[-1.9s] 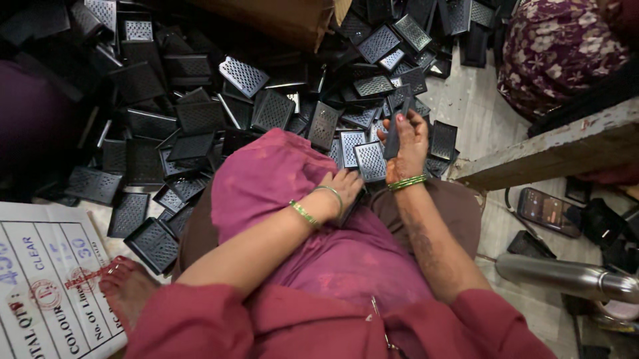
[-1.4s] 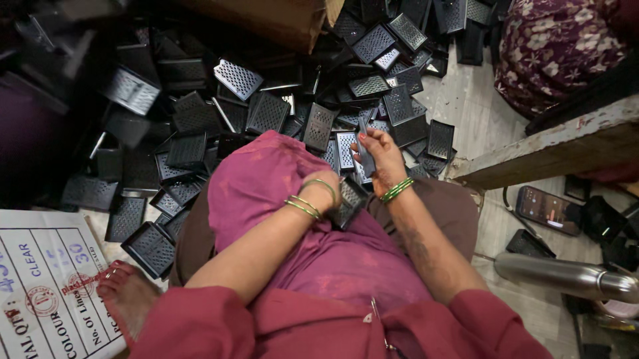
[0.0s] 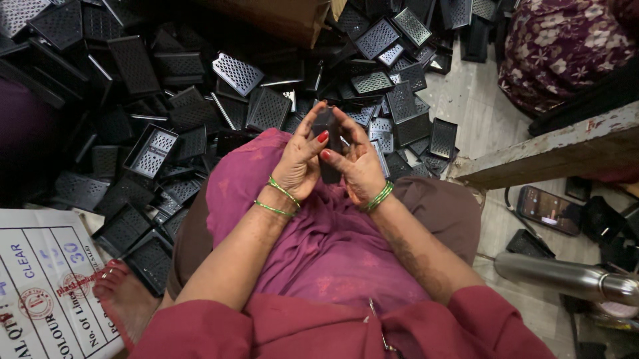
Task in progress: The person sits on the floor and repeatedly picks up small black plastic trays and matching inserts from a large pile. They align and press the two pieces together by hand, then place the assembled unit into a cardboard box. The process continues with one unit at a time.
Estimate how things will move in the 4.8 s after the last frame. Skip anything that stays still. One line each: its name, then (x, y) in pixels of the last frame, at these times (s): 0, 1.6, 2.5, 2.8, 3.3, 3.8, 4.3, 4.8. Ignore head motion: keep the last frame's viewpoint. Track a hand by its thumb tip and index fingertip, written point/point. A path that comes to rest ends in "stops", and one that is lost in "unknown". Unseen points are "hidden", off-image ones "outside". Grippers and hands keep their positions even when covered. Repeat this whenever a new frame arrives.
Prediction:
black plastic tray: hidden (372, 147) (340, 149) (331, 164) (336, 161) (334, 159) (336, 145) (309, 78)
black perforated insert: hidden (349, 149) (326, 155) (320, 161) (327, 160) (325, 159) (330, 148) (304, 82)
left hand: (326, 139)/(322, 103) outside (339, 159)/(321, 127) (322, 167)/(318, 139) (324, 168)/(322, 135) (321, 167)/(318, 129) (328, 155)/(333, 138) (304, 108)/(279, 86)
right hand: (325, 156)/(337, 112) (362, 157)/(382, 132) (350, 143)/(347, 134) (335, 157)/(334, 145) (342, 172)/(343, 141) (337, 169)/(330, 135) (340, 143)/(353, 124) (348, 144)/(346, 138)

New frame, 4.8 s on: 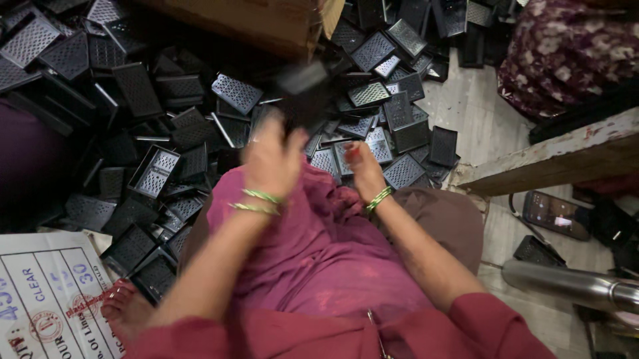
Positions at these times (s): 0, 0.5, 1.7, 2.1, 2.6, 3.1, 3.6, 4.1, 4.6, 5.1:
black plastic tray: hidden (335, 156) (308, 174) (286, 188) (279, 193) (291, 182) (324, 194) (297, 188) (302, 186) (289, 188)
black perforated insert: hidden hidden (299, 187) (281, 195) (273, 197) (286, 183) (320, 195) (295, 186) (298, 183) (286, 186)
left hand: (302, 126)/(276, 104) (137, 14)/outside (277, 172)/(259, 148) (222, 166)/(244, 160) (230, 173)/(239, 170) (276, 169)/(269, 157) (312, 190)/(312, 174) (254, 153)/(274, 170) (262, 159)/(277, 169) (242, 160)/(268, 173)
right hand: (348, 156)/(347, 149) (341, 166)/(354, 145) (319, 205)/(311, 168) (291, 220)/(288, 175) (285, 229)/(287, 181) (292, 211)/(301, 166) (326, 162)/(329, 168) (303, 174)/(305, 169) (302, 182)/(304, 164) (285, 204)/(298, 178)

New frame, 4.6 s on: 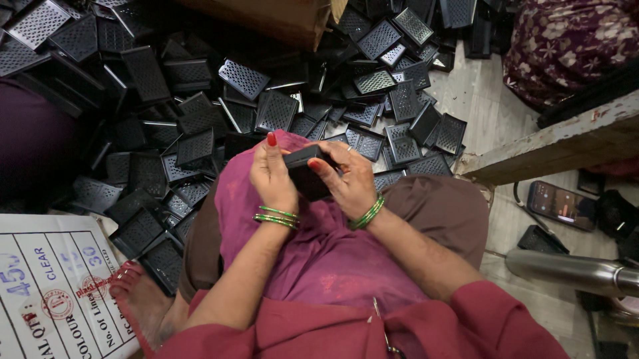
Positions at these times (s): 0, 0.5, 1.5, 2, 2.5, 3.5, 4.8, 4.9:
black plastic tray: (309, 172) (295, 173) (286, 183) (290, 165) hidden hidden hidden hidden
black perforated insert: (306, 166) (293, 168) (284, 181) (287, 167) hidden hidden hidden hidden
black plastic tray: (338, 151) (338, 151) (338, 151) (338, 151) (338, 151) (298, 161) stops
black perforated insert: hidden hidden hidden hidden hidden (188, 170) (293, 158) (289, 160)
left hand: (270, 142)/(284, 153) (250, 143)/(274, 157) (251, 139)/(252, 164) (228, 138)/(228, 149) (167, 178)/(122, 165) (198, 185)/(179, 180) (297, 176)/(300, 152) (295, 178)/(293, 152)
right hand: (311, 161)/(312, 146) (293, 185)/(306, 159) (296, 203)/(298, 176) (312, 171)/(316, 151) unknown

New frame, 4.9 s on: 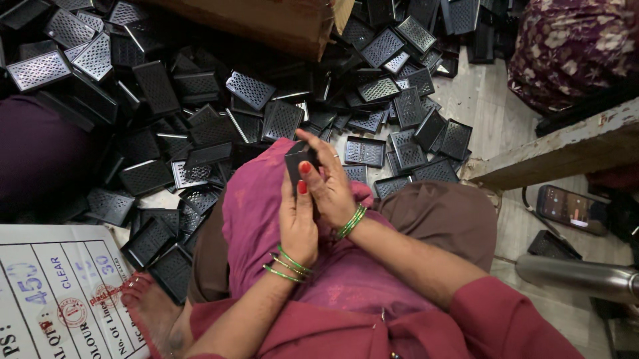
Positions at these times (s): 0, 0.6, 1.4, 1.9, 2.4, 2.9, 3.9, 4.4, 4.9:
black plastic tray: (306, 168) (301, 178) (316, 176) (181, 38) hidden hidden hidden hidden hidden
black perforated insert: (296, 170) (292, 179) (310, 178) (176, 40) hidden hidden hidden hidden hidden
black perforated plastic tray: (364, 152) (364, 152) (364, 152) (364, 152) (359, 154) (328, 151) (356, 128) (332, 138) (328, 143)
black perforated insert: (210, 155) (210, 155) (210, 155) (210, 155) (210, 155) (210, 155) (280, 187) (307, 164) (307, 168)
left hand: (302, 187)/(299, 162) (304, 192)/(292, 165) (315, 179)/(302, 167) (215, 54)/(202, 45) unknown
right hand: (303, 166)/(302, 133) (299, 172)/(291, 152) (328, 146)/(325, 138) (352, 150)/(359, 130) (365, 161)/(372, 145) (339, 167)/(343, 150) (353, 156)/(345, 120) (322, 181)/(319, 127) (321, 188)/(318, 130)

